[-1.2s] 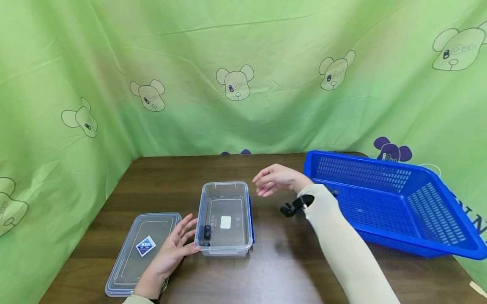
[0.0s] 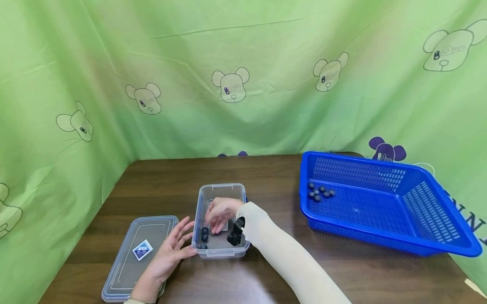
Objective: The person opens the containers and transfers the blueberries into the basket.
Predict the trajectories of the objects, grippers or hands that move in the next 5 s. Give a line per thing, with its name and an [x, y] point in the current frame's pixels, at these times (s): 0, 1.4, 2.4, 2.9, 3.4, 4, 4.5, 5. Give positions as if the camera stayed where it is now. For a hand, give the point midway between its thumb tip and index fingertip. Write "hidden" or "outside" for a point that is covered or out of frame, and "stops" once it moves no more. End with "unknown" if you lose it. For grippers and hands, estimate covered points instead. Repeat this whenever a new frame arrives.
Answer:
blueberry: [205, 231] [206, 216] [262, 178] [303, 169] [326, 177] [324, 199] stops
right hand: [218, 224] [217, 215] [274, 175] [317, 167] [340, 174] [338, 196] [335, 184] [325, 170]

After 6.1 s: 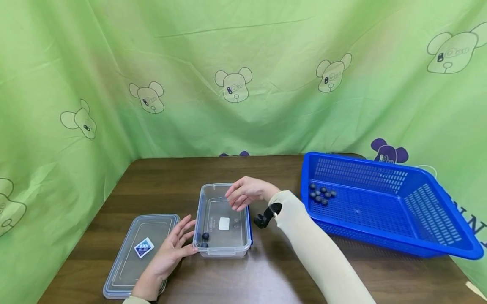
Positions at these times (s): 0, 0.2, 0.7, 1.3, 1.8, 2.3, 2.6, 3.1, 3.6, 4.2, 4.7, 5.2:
blueberry: [205, 236] [205, 236] [205, 236] [206, 234] [207, 232] [215, 209] [221, 203] [244, 186] [281, 173] [321, 175] [332, 181] [331, 202]
right hand: [241, 198] [230, 207] [220, 229] [218, 238] [219, 233] [227, 212] [234, 204] [256, 186] [292, 173] [333, 175] [345, 180] [343, 199]

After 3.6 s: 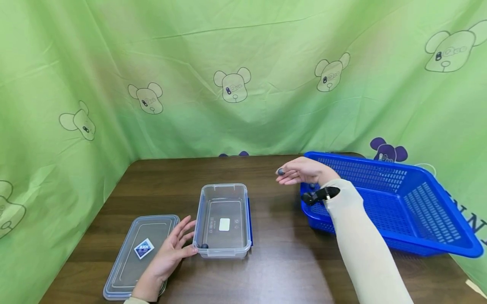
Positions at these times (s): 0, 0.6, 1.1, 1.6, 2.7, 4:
blueberry: [281, 172] [321, 175] [331, 180] [331, 201] stops
right hand: [292, 173] [333, 174] [345, 179] [343, 198] [343, 176] [261, 192]

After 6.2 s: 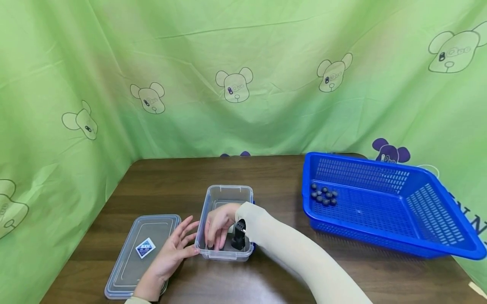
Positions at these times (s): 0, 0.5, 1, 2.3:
blueberry: [210, 245] [215, 216] [230, 194] [311, 168]
right hand: [222, 245] [227, 215] [241, 194] [322, 166]

